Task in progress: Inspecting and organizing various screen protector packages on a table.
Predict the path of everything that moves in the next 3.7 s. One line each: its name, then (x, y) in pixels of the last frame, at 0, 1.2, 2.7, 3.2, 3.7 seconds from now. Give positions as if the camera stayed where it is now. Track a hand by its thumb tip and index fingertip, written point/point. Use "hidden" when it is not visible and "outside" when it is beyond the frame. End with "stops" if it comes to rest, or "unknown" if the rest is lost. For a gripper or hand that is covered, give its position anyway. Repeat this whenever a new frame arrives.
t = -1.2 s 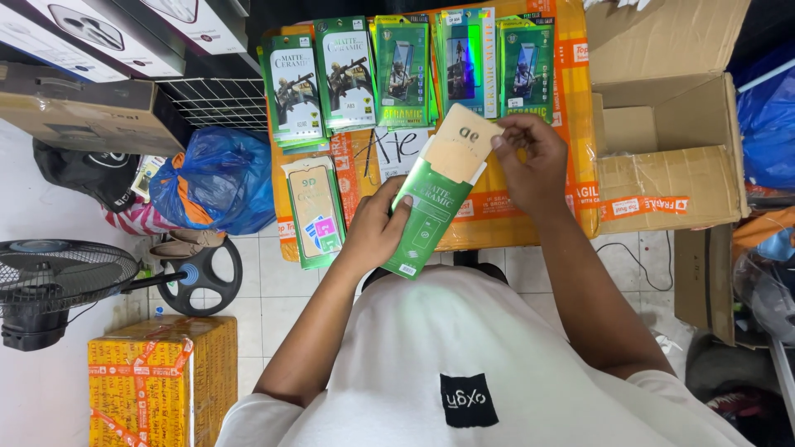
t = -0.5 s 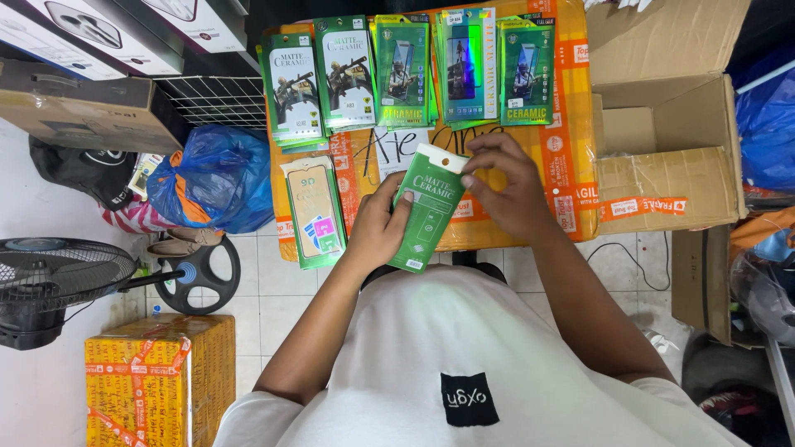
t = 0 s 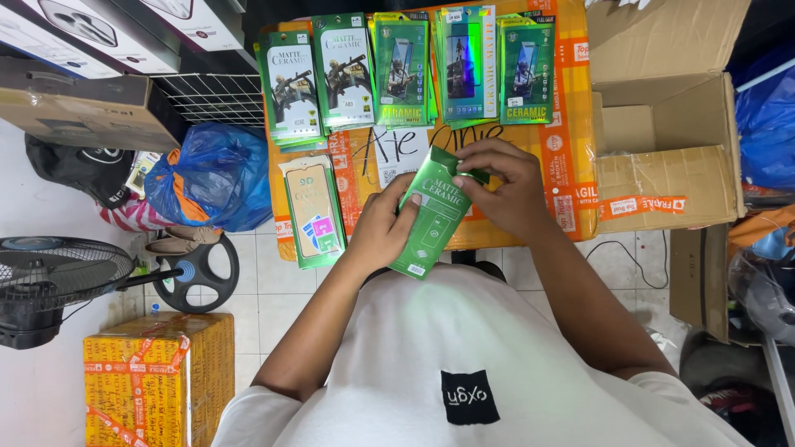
green Matte Ceramic package: (432, 214) (440, 216) (507, 100) (531, 65) (529, 64)
left hand: (418, 196)/(425, 177) (443, 221)/(437, 188) (383, 187)/(377, 176) (316, 209)/(275, 199) (321, 217)/(274, 194)
right hand: (457, 182)/(459, 170) (476, 175)/(478, 167) (519, 149)/(529, 159) (543, 95)/(560, 78) (546, 104)/(558, 99)

